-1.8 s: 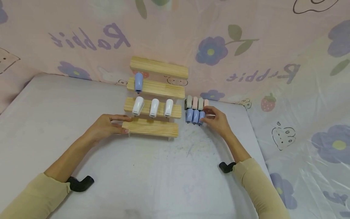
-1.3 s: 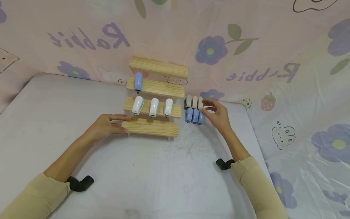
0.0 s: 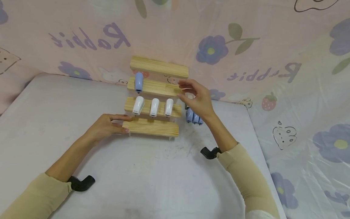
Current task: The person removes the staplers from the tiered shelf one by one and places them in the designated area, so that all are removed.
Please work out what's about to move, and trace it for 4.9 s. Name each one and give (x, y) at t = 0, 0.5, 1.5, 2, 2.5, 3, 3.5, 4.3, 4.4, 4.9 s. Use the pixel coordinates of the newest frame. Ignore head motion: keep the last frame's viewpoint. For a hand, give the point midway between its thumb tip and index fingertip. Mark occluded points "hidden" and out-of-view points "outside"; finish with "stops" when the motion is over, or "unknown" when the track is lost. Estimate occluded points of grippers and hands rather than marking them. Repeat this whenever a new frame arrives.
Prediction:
blue mini stapler: (139, 82) (139, 82) (139, 82) (139, 81) (141, 81) (151, 80) (163, 83) (182, 89) (184, 89) (194, 95)
right hand: (180, 89) (165, 84) (142, 80) (137, 80) (140, 79) (151, 79) (164, 82) (184, 87) (186, 88) (196, 95)

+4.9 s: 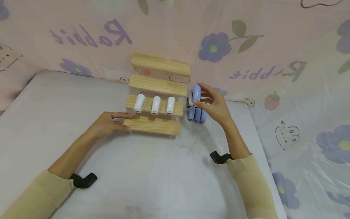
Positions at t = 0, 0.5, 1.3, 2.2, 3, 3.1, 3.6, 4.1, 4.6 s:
blue mini stapler: (196, 94) (205, 103) (213, 113) (210, 117) stops
right hand: (198, 93) (206, 103) (214, 113) (211, 117) (213, 115) (214, 113) (214, 108) (205, 107) (196, 107)

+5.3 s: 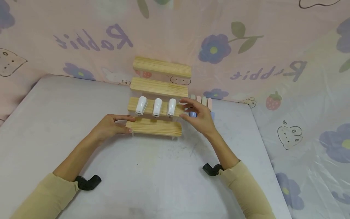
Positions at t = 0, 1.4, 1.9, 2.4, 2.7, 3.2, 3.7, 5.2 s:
white mini stapler: (172, 107) (175, 110) (186, 112) (193, 116) (195, 121) (194, 127) (194, 129) (194, 132)
right hand: (183, 108) (178, 109) (190, 112) (197, 116) (198, 121) (197, 127) (197, 130) (193, 118)

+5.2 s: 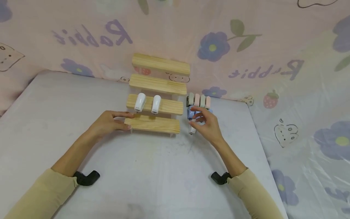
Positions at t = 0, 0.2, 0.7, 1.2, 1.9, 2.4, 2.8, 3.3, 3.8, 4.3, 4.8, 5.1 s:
white mini stapler: (156, 104) (156, 104) (156, 104) (156, 104) (156, 104) (156, 105) (160, 106) (170, 107) (182, 110) (191, 112) (198, 120) (201, 123)
right hand: (192, 116) (188, 113) (179, 108) (168, 106) (157, 104) (157, 105) (160, 106) (172, 107) (184, 109) (193, 113) (201, 120) (204, 123)

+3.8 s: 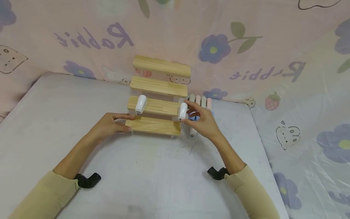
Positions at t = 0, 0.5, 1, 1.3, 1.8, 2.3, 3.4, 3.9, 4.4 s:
white mini stapler: (183, 111) (191, 114) (199, 121) (201, 124) (201, 128) stops
right hand: (185, 111) (194, 114) (202, 121) (205, 125) (204, 129) (203, 130) (204, 123) (194, 119) (184, 113)

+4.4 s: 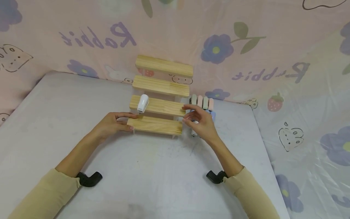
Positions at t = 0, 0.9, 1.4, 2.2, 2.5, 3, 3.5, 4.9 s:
white mini stapler: (143, 103) (143, 103) (143, 103) (143, 102) (145, 103) (150, 105) (162, 107) (190, 112)
right hand: (185, 113) (161, 105) (149, 103) (141, 102) (143, 103) (149, 104) (163, 106) (192, 111)

